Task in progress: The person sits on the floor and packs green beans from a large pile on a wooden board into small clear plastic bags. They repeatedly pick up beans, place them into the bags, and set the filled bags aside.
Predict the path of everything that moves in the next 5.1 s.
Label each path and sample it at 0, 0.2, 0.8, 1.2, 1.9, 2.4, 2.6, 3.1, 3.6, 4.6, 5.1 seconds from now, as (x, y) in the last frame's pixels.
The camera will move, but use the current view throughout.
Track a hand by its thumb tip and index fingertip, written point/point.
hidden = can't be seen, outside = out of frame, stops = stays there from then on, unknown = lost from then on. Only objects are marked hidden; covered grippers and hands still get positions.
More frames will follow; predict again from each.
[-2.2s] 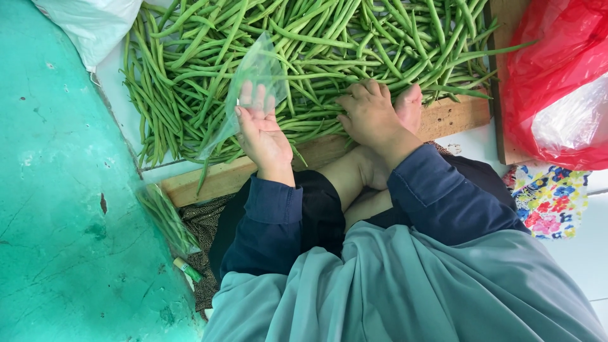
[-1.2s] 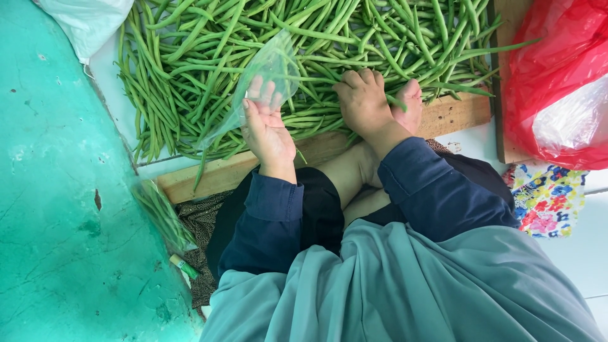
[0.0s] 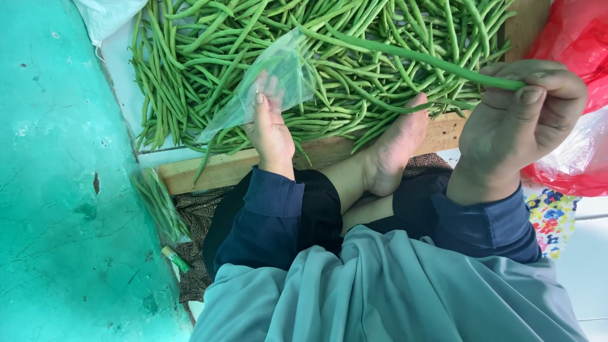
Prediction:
clear plastic bag with green beans: (266, 85) (266, 86) (290, 93) (308, 107) (265, 88) (266, 86) (264, 85) (263, 86) (290, 99) (304, 102) (312, 106)
green bean: (427, 60) (423, 67) (351, 94) (315, 96) hidden hidden hidden hidden hidden hidden hidden
green bean: hidden hidden hidden hidden hidden (361, 77) (373, 68) (379, 68) (331, 94) (310, 100) hidden
left hand: (260, 98)/(274, 92) (262, 97)/(266, 81) (299, 108)/(302, 110) (330, 120)/(331, 131) (260, 102)/(260, 88) (258, 100)/(274, 103) (257, 100)/(273, 105) (258, 100)/(262, 83) (306, 116)/(306, 116) (309, 112)/(306, 117) (320, 122)/(318, 128)
right hand: (537, 86)/(535, 80) (532, 86)/(534, 81) (427, 91)/(431, 89) (370, 101)/(383, 102) (385, 116)/(392, 101) (391, 91)/(387, 73) (413, 79)/(406, 69) (444, 75)/(442, 70) (387, 99)/(384, 91) (359, 114)/(355, 110) (373, 96)/(390, 83)

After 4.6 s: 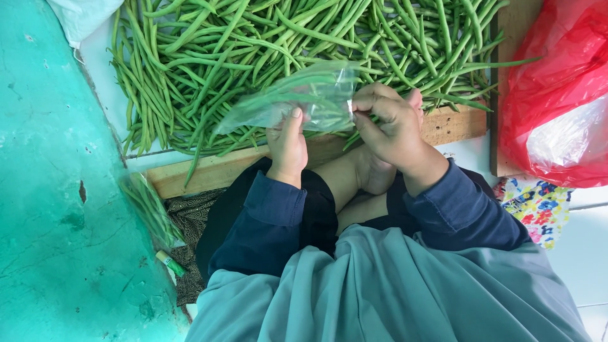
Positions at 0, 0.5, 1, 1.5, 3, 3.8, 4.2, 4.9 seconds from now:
clear plastic bag with green beans: (293, 101) (301, 105) (333, 108) (301, 87) (236, 78) (223, 82) (227, 81) (251, 74)
green bean: hidden hidden hidden hidden (343, 64) (344, 66) (401, 77) (349, 77)
left hand: (299, 111)/(296, 115) (310, 120)/(309, 126) (350, 138)/(353, 124) (287, 110)/(301, 90) (220, 102)/(223, 71) (216, 101)/(212, 72) (216, 102)/(221, 70) (242, 94)/(246, 68)
right hand: (349, 112)/(345, 108) (363, 93)/(381, 79) (369, 115)/(364, 111) (374, 98)/(371, 95) (357, 80)/(364, 53) (373, 74)/(377, 67) (517, 83)/(507, 72) (427, 66)/(421, 57)

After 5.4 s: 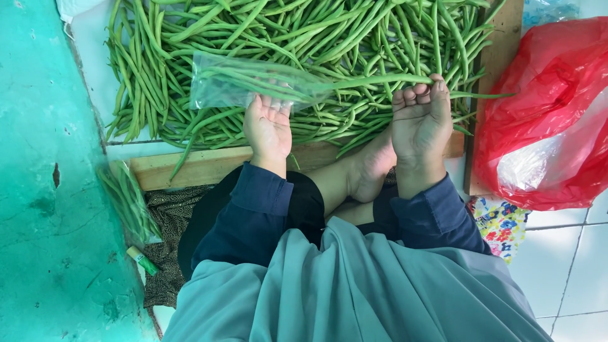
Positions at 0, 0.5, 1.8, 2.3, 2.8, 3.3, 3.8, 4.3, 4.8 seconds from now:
clear plastic bag with green beans: (258, 82) (261, 83) (257, 82) (248, 79) (246, 82) (245, 75) (257, 79) (254, 77) (269, 76)
green bean: (372, 80) (342, 89) (253, 89) (245, 84) (241, 89) (240, 82) (248, 87) (243, 88) (250, 87)
green bean: hidden hidden hidden hidden (379, 99) (397, 91) (370, 99) (367, 91) (331, 98)
left hand: (256, 97)/(260, 83) (250, 95)/(256, 77) (241, 98)/(247, 78) (234, 95)/(244, 90) (231, 97)/(241, 87) (227, 93)/(238, 91) (247, 96)/(257, 100) (246, 94)/(250, 76) (257, 94)/(269, 88)
right hand: (442, 85)/(435, 77) (409, 90)/(402, 85) (382, 77)/(381, 73) (341, 75)/(336, 72) (404, 105)/(410, 94) (458, 86)/(464, 79) (425, 88)/(425, 81) (422, 84)/(423, 76) (373, 99)/(381, 93)

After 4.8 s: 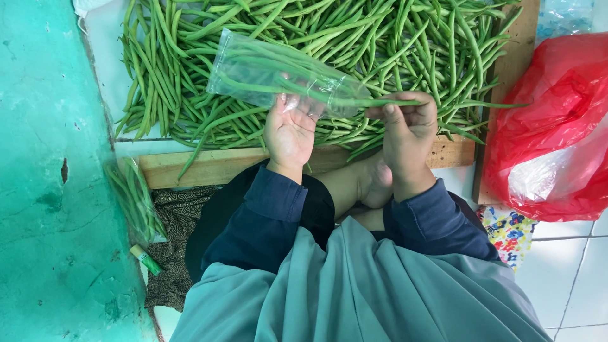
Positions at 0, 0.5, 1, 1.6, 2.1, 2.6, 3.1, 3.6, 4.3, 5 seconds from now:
clear plastic bag with green beans: (287, 78) (295, 79) (299, 79) (299, 81) (294, 83) (265, 81) (259, 80) (258, 79) (272, 78) (290, 81)
green bean: (350, 102) (334, 99) (315, 96) (307, 96) (293, 90) hidden hidden hidden hidden hidden
green bean: hidden hidden hidden hidden hidden hidden (357, 91) (384, 87) (357, 102) (323, 108)
left hand: (274, 95)/(286, 90) (283, 96)/(297, 84) (295, 105)/(312, 93) (290, 99)/(302, 83) (275, 99)/(290, 80) (246, 101)/(255, 89) (242, 101)/(248, 84) (238, 97)/(250, 85) (258, 93)/(264, 71) (277, 96)/(289, 73)
right hand: (392, 104)/(401, 98) (396, 108)/(400, 98) (363, 116)/(366, 109) (350, 133)/(354, 112) (405, 102)/(397, 103) (372, 103)/(380, 87) (377, 99)/(372, 89) (438, 99)/(432, 99) (415, 111)/(407, 105) (369, 120)/(366, 117)

